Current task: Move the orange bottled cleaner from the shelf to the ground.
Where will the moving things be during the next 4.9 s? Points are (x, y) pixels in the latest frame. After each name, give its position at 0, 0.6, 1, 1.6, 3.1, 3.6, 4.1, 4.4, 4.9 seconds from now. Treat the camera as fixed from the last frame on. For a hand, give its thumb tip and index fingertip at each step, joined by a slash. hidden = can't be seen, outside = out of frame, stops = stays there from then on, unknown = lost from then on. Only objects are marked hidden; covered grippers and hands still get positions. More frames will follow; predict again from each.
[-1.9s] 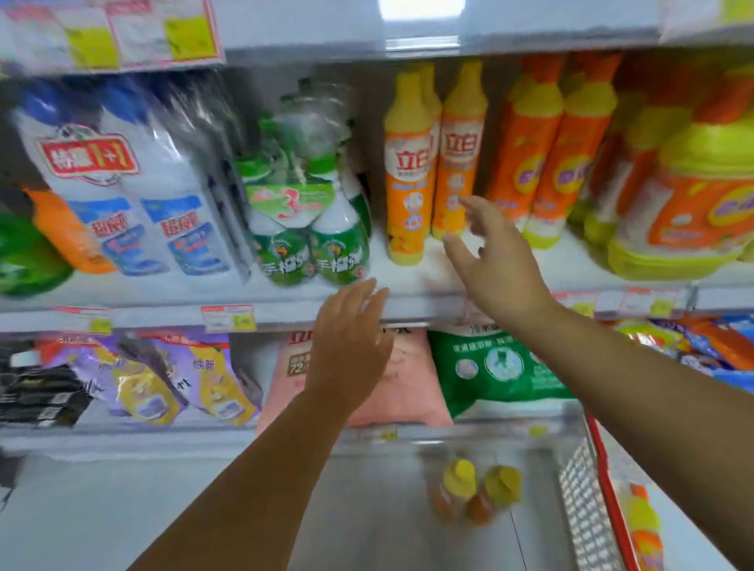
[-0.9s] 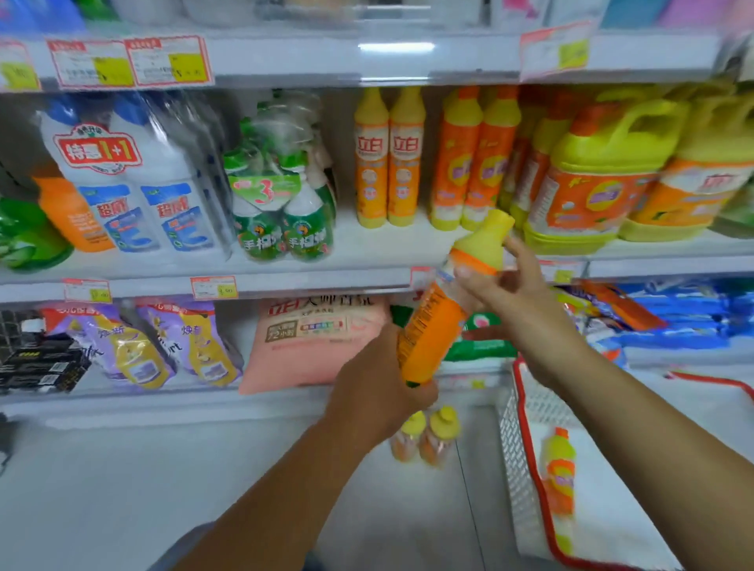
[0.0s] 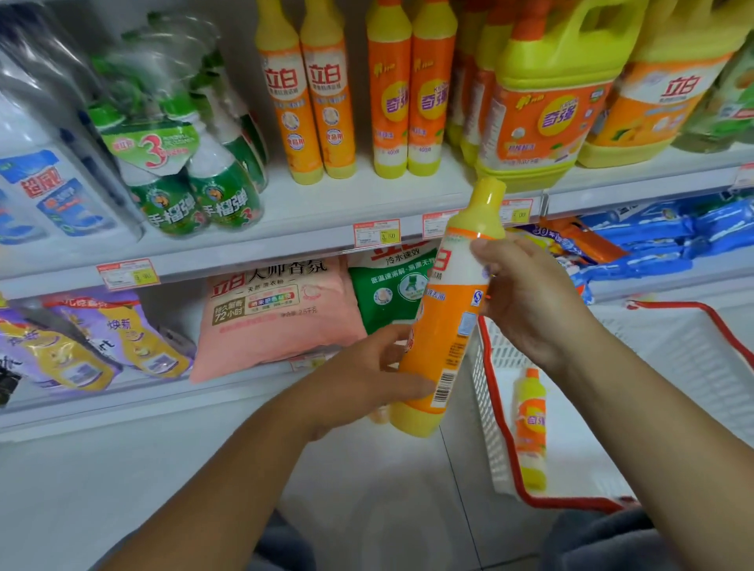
orange cleaner bottle with yellow cap: (449, 310) (444, 320) (416, 353) (373, 432) (391, 427) stops
orange cleaner bottle with yellow cap: (330, 88) (330, 88) (330, 88) (330, 88) (330, 88) (328, 105) (421, 253) (447, 313) (464, 307)
left hand: (443, 383)/(431, 327) (442, 323)/(417, 298) (432, 353)/(411, 296) (389, 447)/(381, 415) (314, 241)/(304, 213) (327, 230)/(296, 180) (388, 369)/(367, 304) (406, 416)/(406, 354) (436, 411)/(425, 347)
right hand: (466, 248)/(467, 247) (444, 275)/(447, 246) (411, 330)/(410, 283) (483, 404)/(491, 371) (326, 140)/(339, 106) (305, 161)/(325, 142) (423, 209)/(442, 187) (462, 268)/(490, 247) (497, 245)/(495, 239)

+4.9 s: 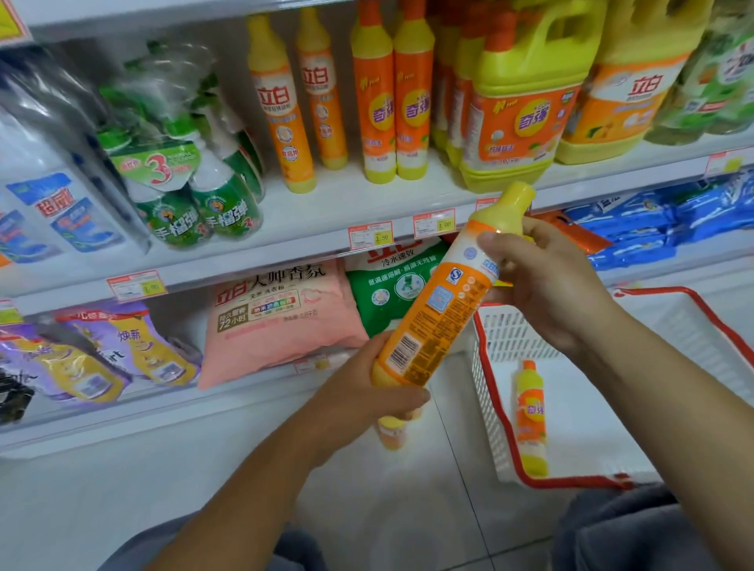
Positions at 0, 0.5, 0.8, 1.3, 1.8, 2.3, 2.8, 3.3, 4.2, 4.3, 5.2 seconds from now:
orange cleaner bottle with yellow cap: (450, 294) (436, 306) (442, 308) (443, 326) (446, 357) (439, 412) (440, 427) stops
orange cleaner bottle with yellow cap: (280, 106) (280, 106) (280, 106) (280, 106) (280, 106) (280, 106) (280, 106) (280, 106) (279, 127) (286, 154) (396, 342)
left hand: (432, 393)/(419, 337) (422, 383)/(409, 340) (438, 396)/(406, 334) (425, 381)/(419, 343) (392, 396)/(383, 357) (399, 448)/(395, 398) (393, 433)/(389, 388) (290, 264)/(273, 227) (280, 257)/(244, 205) (293, 267)/(251, 205) (362, 444)/(366, 361)
right hand: (479, 238)/(478, 232) (469, 256)/(461, 241) (459, 255)/(455, 242) (460, 272)/(455, 256) (447, 352)/(456, 305) (435, 422)/(438, 400) (430, 435)/(441, 403) (344, 243)/(345, 218) (254, 151)/(278, 135) (259, 187)/(282, 171) (419, 291)/(426, 275)

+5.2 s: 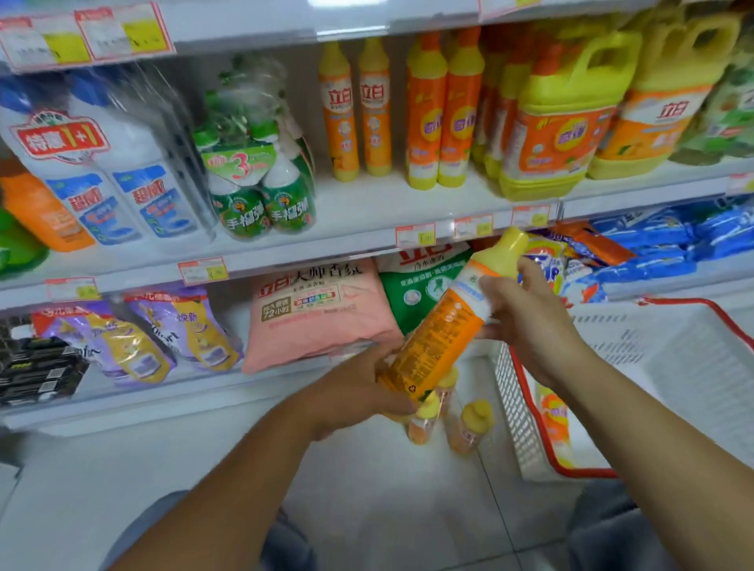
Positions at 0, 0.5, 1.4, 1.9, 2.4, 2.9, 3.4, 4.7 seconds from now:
orange cleaner bottle with yellow cap: (451, 324) (444, 327) (413, 353) (379, 393) (384, 408) (390, 413) stops
orange cleaner bottle with yellow cap: (376, 107) (376, 107) (376, 107) (376, 107) (376, 107) (376, 107) (378, 109) (437, 271)
left hand: (423, 410)/(420, 342) (417, 402)/(418, 346) (385, 400)/(380, 350) (314, 316)/(301, 265) (309, 322)/(307, 267) (338, 271)/(333, 226) (360, 241)/(353, 221) (435, 356)/(428, 309)
right hand: (476, 278)/(480, 265) (474, 279)/(475, 260) (421, 332)/(434, 302) (370, 393)/(373, 373) (374, 403)/(376, 388) (383, 239)/(380, 227) (368, 150)/(392, 127) (432, 263)/(447, 231)

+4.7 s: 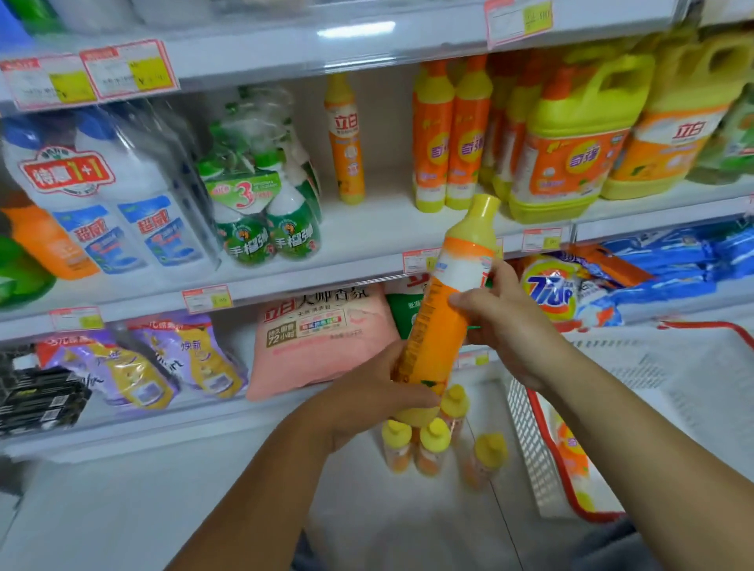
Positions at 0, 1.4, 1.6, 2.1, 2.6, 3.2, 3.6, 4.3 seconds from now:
orange cleaner bottle with yellow cap: (449, 308) (443, 262) (411, 239) (378, 145) (376, 127) stops
orange cleaner bottle with yellow cap: (345, 139) (345, 139) (345, 139) (345, 139) (345, 139) (345, 139) (339, 131) (358, 171)
left hand: (448, 398)/(438, 343) (440, 359)/(424, 311) (404, 326)/(391, 287) (324, 272)/(308, 247) (325, 270)/(312, 251) (323, 273)/(311, 251) (324, 273)/(312, 251) (358, 274)/(334, 239)
right hand: (442, 297)/(457, 261) (427, 307)/(435, 258) (397, 289)/(411, 247) (365, 191)/(385, 156) (371, 170)/(388, 150) (341, 184)/(357, 164) (340, 179)/(356, 167) (339, 210)/(353, 198)

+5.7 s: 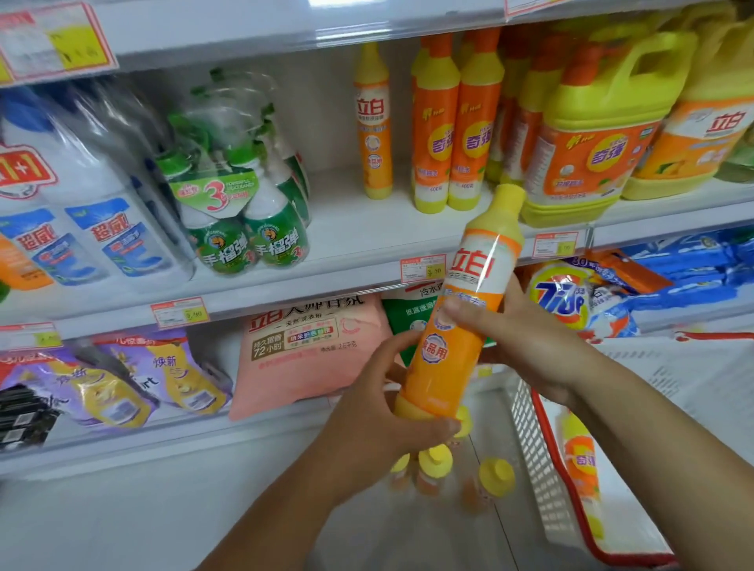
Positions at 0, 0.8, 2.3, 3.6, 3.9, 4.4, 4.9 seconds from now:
orange cleaner bottle with yellow cap: (432, 467) (432, 467) hidden (432, 459) (441, 453) (437, 263) (354, 153)
orange cleaner bottle with yellow cap: (399, 471) (399, 471) hidden (396, 455) (383, 455) (312, 320) (287, 284)
orange cleaner bottle with yellow cap: (462, 306) (383, 225) (338, 125) hidden (317, 134) stops
left hand: (461, 426)/(426, 331) (367, 305)/(348, 273) (303, 288)/(272, 271) (412, 469)/(398, 440) (399, 468)/(385, 435) (336, 312)/(302, 287) (311, 276)/(284, 257)
right hand: (447, 302)/(448, 268) (377, 265)/(379, 234) (334, 177)/(360, 167) (421, 474)/(429, 460) (432, 469)/(447, 444) (424, 264)/(442, 239) (333, 153)/(355, 138)

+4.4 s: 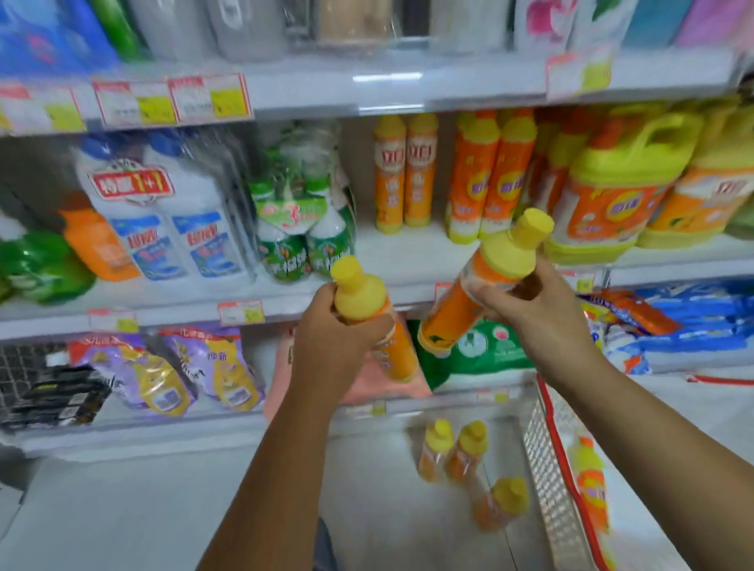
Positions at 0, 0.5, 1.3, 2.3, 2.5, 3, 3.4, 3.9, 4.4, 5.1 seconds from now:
orange cleaner bottle with yellow cap: (483, 283) (406, 188) (398, 178) stops
orange cleaner bottle with yellow cap: (376, 320) (347, 287) (341, 293) (371, 283) (405, 248) (424, 184) (427, 174) (424, 171) (436, 231) (436, 231)
orange cleaner bottle with yellow cap: (435, 450) (435, 450) (435, 450) (435, 450) (435, 450) (435, 450) (435, 450) (435, 450) (435, 450) (434, 427)
orange cleaner bottle with yellow cap: (467, 451) (467, 451) (467, 451) (467, 451) (467, 451) (467, 451) (467, 451) (467, 451) (467, 451) (486, 418)
left hand: (395, 316)/(368, 294) (370, 286)/(349, 269) (363, 299)/(345, 278) (387, 277)/(363, 248) (386, 251)/(363, 232) (366, 311)/(344, 276) (362, 311)/(346, 276) (362, 309)/(347, 273) (429, 443)/(414, 390) (445, 437)/(438, 408)
right hand: (471, 283)/(485, 264) (392, 188)/(410, 176) (381, 219)/(410, 196) (365, 342)/(376, 297) (394, 299)/(406, 265) (419, 230)/(427, 202) (418, 217)/(435, 194) (418, 213)/(427, 192) (503, 388)/(495, 375) (477, 424)/(482, 409)

